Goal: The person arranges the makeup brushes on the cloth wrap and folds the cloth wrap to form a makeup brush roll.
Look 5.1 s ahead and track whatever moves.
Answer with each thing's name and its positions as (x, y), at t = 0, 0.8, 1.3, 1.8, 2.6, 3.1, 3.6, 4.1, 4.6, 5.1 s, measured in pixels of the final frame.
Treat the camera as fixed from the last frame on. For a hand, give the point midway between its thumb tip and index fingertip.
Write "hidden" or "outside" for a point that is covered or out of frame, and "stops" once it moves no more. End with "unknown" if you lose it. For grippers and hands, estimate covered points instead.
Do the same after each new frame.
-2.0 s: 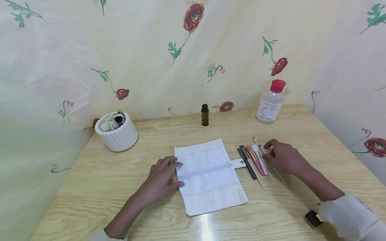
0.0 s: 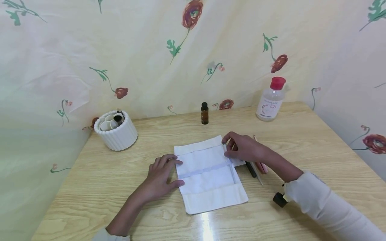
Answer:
thin white brush with small dark tip: (255, 139) hidden hidden (260, 148) (255, 122) (231, 135) (218, 144) (221, 161) (224, 169) (224, 170)
right hand: (231, 149) (253, 145) (259, 146) (267, 145) (262, 123) (235, 118) (222, 131) (223, 146) (226, 156) (255, 142)

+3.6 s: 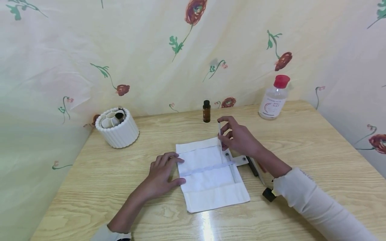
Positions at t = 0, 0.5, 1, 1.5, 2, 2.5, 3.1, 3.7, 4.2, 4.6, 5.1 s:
thin white brush with small dark tip: (221, 143) (223, 160) (227, 168) stops
pink brush with fluffy pale bristles: (266, 159) (266, 159) (266, 159) (266, 159) (267, 156) (249, 132) (216, 148) (218, 171) stops
rose-gold brush with orange bristles: (260, 158) (260, 158) (260, 158) (260, 158) (260, 158) (260, 158) (260, 158) (260, 158) (260, 158) (259, 157) (259, 141)
right hand: (224, 130) (225, 144) (228, 155) (258, 141) (266, 145) (253, 122) (221, 137) (220, 156) (234, 145) (258, 143) (258, 139)

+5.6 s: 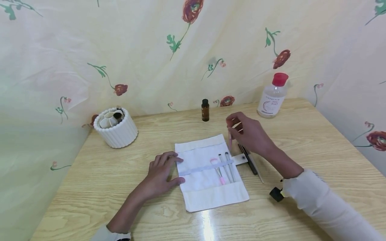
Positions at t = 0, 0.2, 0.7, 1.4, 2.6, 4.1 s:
rose-gold brush with orange bristles: (230, 136) (216, 142) (207, 158) (209, 175) stops
silver-handled brush with wide black head: (252, 161) (252, 161) (252, 161) hidden (261, 151) (199, 147)
right hand: (235, 125) (222, 131) (211, 146) (218, 153) (258, 136) (205, 132)

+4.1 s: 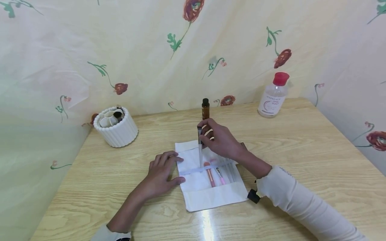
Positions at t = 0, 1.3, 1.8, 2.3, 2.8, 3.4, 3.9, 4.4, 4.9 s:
silver-handled brush with wide black head: (200, 147) (200, 172) stops
black makeup brush: (243, 145) (243, 145) (251, 160) (235, 135) (200, 141) (187, 160) (187, 174) (189, 181) (189, 181)
left hand: (190, 170) (189, 170) (190, 170) (190, 170) (190, 170) (190, 170) (190, 170) (189, 170) (185, 162)
right hand: (206, 132) (216, 143) (247, 144) (237, 123) (207, 127) (191, 145) (189, 160) (195, 162) (199, 211)

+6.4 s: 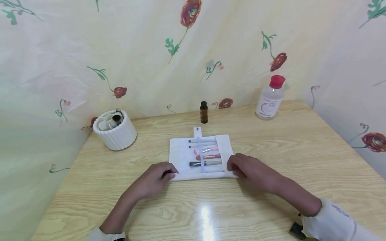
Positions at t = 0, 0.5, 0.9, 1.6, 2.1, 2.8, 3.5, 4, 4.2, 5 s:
left hand: (181, 176) (182, 172) (183, 177) (182, 174) (181, 172) (182, 173) (181, 170) (180, 166) (181, 163) (182, 167)
right hand: (239, 171) (238, 169) (237, 173) (236, 178) (235, 172) (237, 167) (238, 166) (239, 161) (240, 158) (239, 163)

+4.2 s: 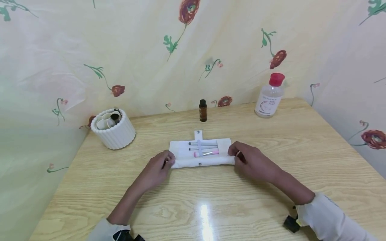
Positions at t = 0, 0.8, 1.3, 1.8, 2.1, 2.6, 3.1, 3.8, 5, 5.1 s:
right hand: (240, 157) (238, 161) (238, 160) (239, 156) (238, 156) (237, 158) (236, 156) (236, 151) (205, 136) (204, 140)

